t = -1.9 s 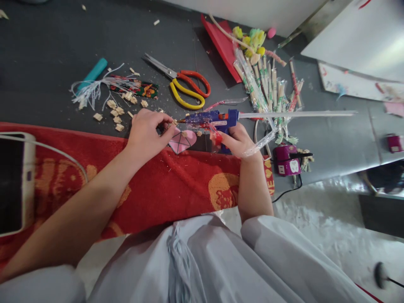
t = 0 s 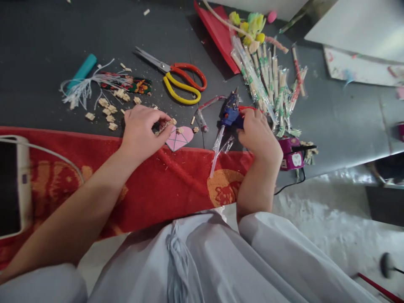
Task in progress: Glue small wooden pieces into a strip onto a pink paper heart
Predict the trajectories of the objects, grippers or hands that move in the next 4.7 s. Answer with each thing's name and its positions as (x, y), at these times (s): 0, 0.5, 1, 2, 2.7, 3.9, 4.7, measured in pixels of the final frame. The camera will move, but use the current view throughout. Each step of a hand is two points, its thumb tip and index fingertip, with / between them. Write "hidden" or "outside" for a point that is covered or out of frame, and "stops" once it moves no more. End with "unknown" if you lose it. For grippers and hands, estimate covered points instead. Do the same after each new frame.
strip of glued wooden pieces: (167, 125) (167, 128) (166, 129) (169, 132) stops
left hand: (169, 124)/(169, 124) (171, 126)/(169, 126) (173, 128)/(169, 127) (174, 130)/(171, 129) (173, 130)/(172, 131) (175, 133)/(171, 135) (174, 130)/(169, 129)
right hand: (241, 132)/(237, 115) (189, 132)/(186, 128) (187, 130)/(181, 132) (185, 130)/(183, 130) (185, 131)/(183, 133) (182, 133)/(183, 135) (182, 131)/(180, 132)

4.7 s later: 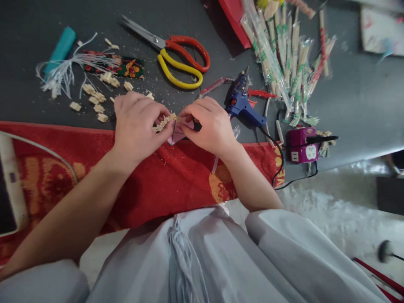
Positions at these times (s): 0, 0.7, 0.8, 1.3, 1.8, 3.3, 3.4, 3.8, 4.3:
blue hot glue gun: (241, 98) (241, 98) (241, 98) (241, 98) (241, 98) (255, 86) (269, 78) (245, 90) (223, 105)
strip of glued wooden pieces: (166, 122) (166, 120) (168, 118) (172, 117) (174, 125) (172, 127) (172, 126) (175, 128) (177, 126)
left hand: (171, 121)/(166, 120) (169, 116)/(168, 117) (171, 115)/(168, 116) (176, 120)/(171, 114) (173, 123)/(176, 124) (179, 131)/(176, 125) (180, 129)/(176, 125) (182, 129)/(178, 127) (188, 127)/(179, 127)
right hand: (180, 122)/(178, 122) (181, 119)/(175, 117) (181, 117)/(176, 116) (180, 119)/(176, 118) (183, 128)/(181, 128) (247, 111)/(249, 99) (258, 106)/(259, 95) (235, 115)/(239, 116) (218, 112)/(229, 128)

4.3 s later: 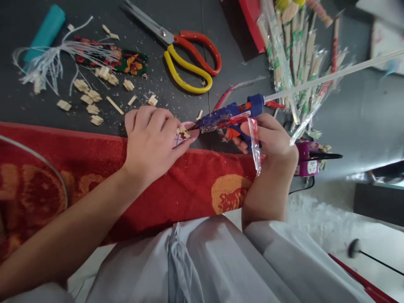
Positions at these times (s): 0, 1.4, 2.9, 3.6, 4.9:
left hand: (193, 135)/(183, 133) (186, 135)/(184, 129) stops

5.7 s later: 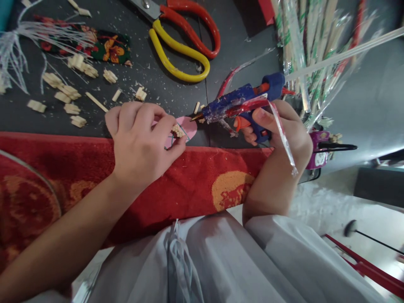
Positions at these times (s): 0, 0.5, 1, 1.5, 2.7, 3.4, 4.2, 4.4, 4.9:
blue hot glue gun: (246, 101) (280, 82) (278, 74) (242, 94) (247, 97) stops
strip of glued wooden pieces: (177, 131) (176, 130) (172, 127) (167, 126) (166, 127) (166, 129) (170, 126) (170, 128) (173, 126)
left hand: (177, 132)/(175, 128) (178, 133)/(175, 126) (175, 133)/(173, 125) (136, 109)/(154, 106) (167, 129)/(172, 124) (171, 127)/(173, 126) (133, 119)/(153, 110) (130, 116)/(151, 110) (155, 119)/(166, 116)
right hand: (248, 108)/(251, 132) (272, 106)/(260, 106) (255, 102)/(269, 78) (251, 118)/(248, 91) (185, 137)/(179, 132) (188, 135)/(182, 134) (188, 132)/(187, 127) (192, 132)/(192, 127) (192, 130)/(189, 127)

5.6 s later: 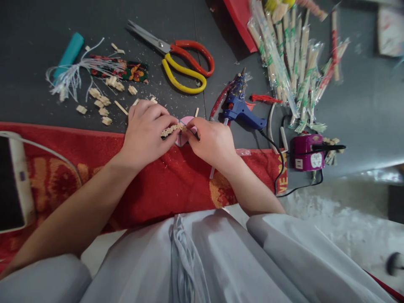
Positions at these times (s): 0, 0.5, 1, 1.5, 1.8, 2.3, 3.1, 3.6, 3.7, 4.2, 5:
strip of glued wooden pieces: (173, 129) (172, 130) (173, 126) (172, 127) (173, 128) (175, 127) (179, 127) (183, 135) (183, 135) (183, 137) (172, 129)
left hand: (176, 127)/(179, 129) (179, 127)/(177, 131) (176, 122)/(175, 125) (176, 126)/(177, 124) (180, 133)/(177, 128) (177, 128)/(177, 127) (176, 130)/(179, 128) (177, 136)/(177, 144) (176, 138)/(176, 147) (170, 143)/(174, 150) (179, 129)/(178, 122)
right hand: (190, 133)/(186, 128) (190, 132)/(185, 130) (188, 129)/(183, 124) (175, 126)/(181, 129) (173, 127)/(182, 132) (174, 129)/(182, 132) (180, 132)/(179, 122) (181, 143)/(180, 132) (181, 144)/(180, 134) (182, 144)/(180, 136) (183, 131)/(180, 124)

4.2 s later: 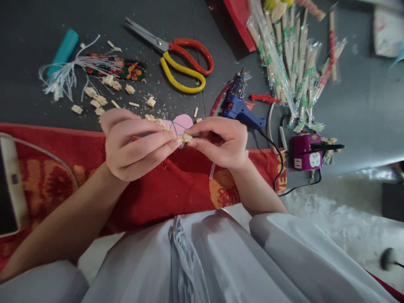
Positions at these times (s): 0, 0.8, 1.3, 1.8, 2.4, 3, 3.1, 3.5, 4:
strip of glued wooden pieces: (182, 137) (171, 130) (169, 132) (169, 132) (169, 131) (169, 132) (170, 132) (166, 126) (170, 129)
left hand: (169, 144)/(173, 151) (178, 129)/(177, 122) (175, 126)/(173, 127) (175, 127)/(175, 128) (174, 127)/(178, 124) (174, 128)/(177, 128) (175, 128)/(178, 128) (176, 126)/(171, 101) (177, 131)/(177, 109)
right hand: (181, 145)/(179, 136) (182, 131)/(179, 124) (185, 130)/(179, 130) (186, 129)/(182, 133) (186, 128)/(180, 131) (187, 129)/(181, 135) (187, 130)/(181, 134) (184, 133)/(180, 111) (183, 132)/(183, 134)

